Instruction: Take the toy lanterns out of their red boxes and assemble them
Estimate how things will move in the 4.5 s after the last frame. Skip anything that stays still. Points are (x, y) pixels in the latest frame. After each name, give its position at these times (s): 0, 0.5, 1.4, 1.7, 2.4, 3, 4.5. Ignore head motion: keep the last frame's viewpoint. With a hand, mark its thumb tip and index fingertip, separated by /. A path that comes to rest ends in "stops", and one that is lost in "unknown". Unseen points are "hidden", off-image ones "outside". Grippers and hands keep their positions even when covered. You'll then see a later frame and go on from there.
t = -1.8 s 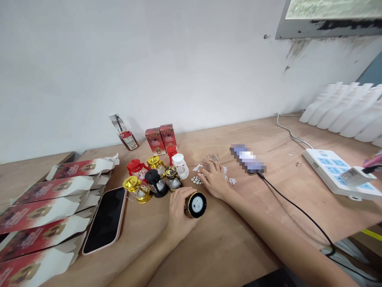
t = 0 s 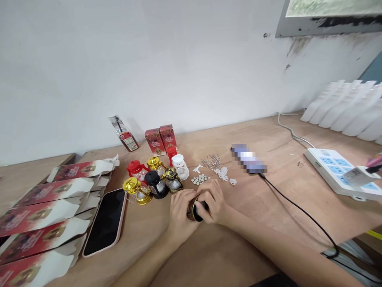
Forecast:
right hand: (199, 203)/(199, 205) (196, 203)/(193, 200) (199, 202)/(198, 204) (199, 206)/(199, 206) (199, 208)/(197, 206) (199, 210)/(197, 208) (197, 215)/(195, 213)

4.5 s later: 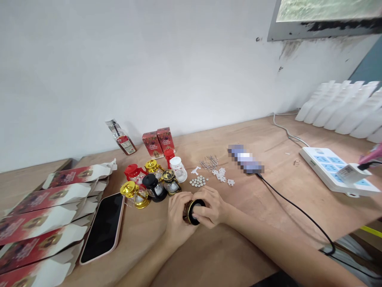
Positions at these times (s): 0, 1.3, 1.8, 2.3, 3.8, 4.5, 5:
antique bronze toy lantern: (192, 211) (189, 210) (186, 208) (183, 206) (182, 197) stops
left hand: (196, 210)/(195, 200) (195, 207)/(193, 198) (195, 207)/(190, 196) (193, 205)/(187, 194) (187, 199)/(184, 185) (185, 200)/(186, 186) (185, 203)/(186, 187)
right hand: (196, 217)/(194, 215) (196, 212)/(193, 209) (196, 215)/(195, 213) (197, 207)/(187, 208) (195, 200)/(188, 199) (191, 203)/(192, 204) (194, 203)/(189, 201)

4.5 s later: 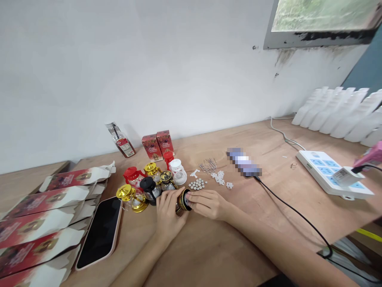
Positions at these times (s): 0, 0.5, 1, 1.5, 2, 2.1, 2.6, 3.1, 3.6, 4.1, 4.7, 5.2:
left hand: (184, 203)/(185, 189) (184, 206)/(186, 189) (183, 206)/(182, 192) (180, 206)/(182, 191) (180, 203)/(183, 189) (182, 203)/(186, 192) (184, 205)/(189, 193) (183, 204)/(192, 197) (186, 202)/(184, 191) (185, 204)/(186, 191) (186, 206)/(188, 196) (182, 205)/(183, 192)
right hand: (191, 206)/(191, 207) (193, 206)/(188, 204) (190, 208)/(188, 207) (191, 200)/(190, 203) (192, 196)/(192, 200) (193, 193)/(193, 199) (191, 191)/(195, 201) (188, 193)/(193, 198) (192, 197)/(193, 190) (189, 207)/(192, 194) (192, 202)/(195, 198) (208, 174)/(207, 179)

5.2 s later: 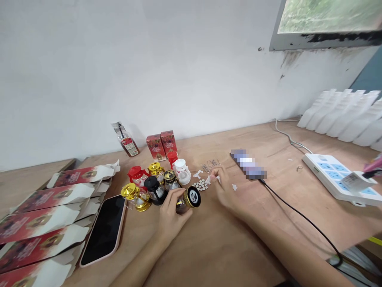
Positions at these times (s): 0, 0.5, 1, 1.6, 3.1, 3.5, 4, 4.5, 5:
antique bronze toy lantern: (187, 201) (189, 203) (189, 203) (189, 203) (189, 202) (188, 205) (178, 198) (184, 190) (184, 182)
left hand: (185, 206)/(187, 193) (186, 209)/(189, 195) (186, 209)/(189, 194) (186, 209)/(190, 196) (184, 205)/(188, 195) (191, 206)/(198, 202) (190, 204)/(197, 204) (194, 201)/(202, 193) (190, 195)/(201, 176)
right hand: (212, 175)/(210, 179) (220, 174)/(218, 174) (212, 178)/(210, 180) (197, 202)/(199, 203) (199, 196)/(199, 196) (195, 200)/(192, 205) (216, 177)/(214, 179) (213, 177)/(208, 177) (201, 188)/(195, 185)

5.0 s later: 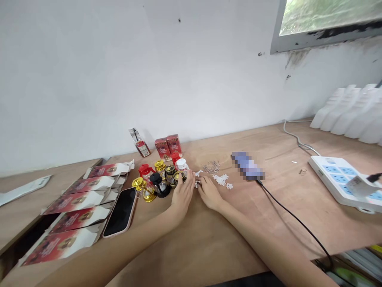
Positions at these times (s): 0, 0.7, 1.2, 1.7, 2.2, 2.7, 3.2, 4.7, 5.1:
red lantern box: (162, 149) (163, 147) (149, 128) (190, 194) (191, 196) (196, 191) (193, 193) (189, 199) (204, 193)
left hand: (187, 190)/(199, 174) (166, 148)/(164, 141) (151, 134)/(137, 121) (170, 195)/(171, 186) (173, 200)/(177, 191) (166, 196)/(171, 195) (171, 203)/(171, 208) (172, 206)/(170, 202) (146, 211)/(147, 203)
right hand: (199, 185)/(195, 182) (194, 190)/(193, 175) (199, 188)/(203, 172) unknown

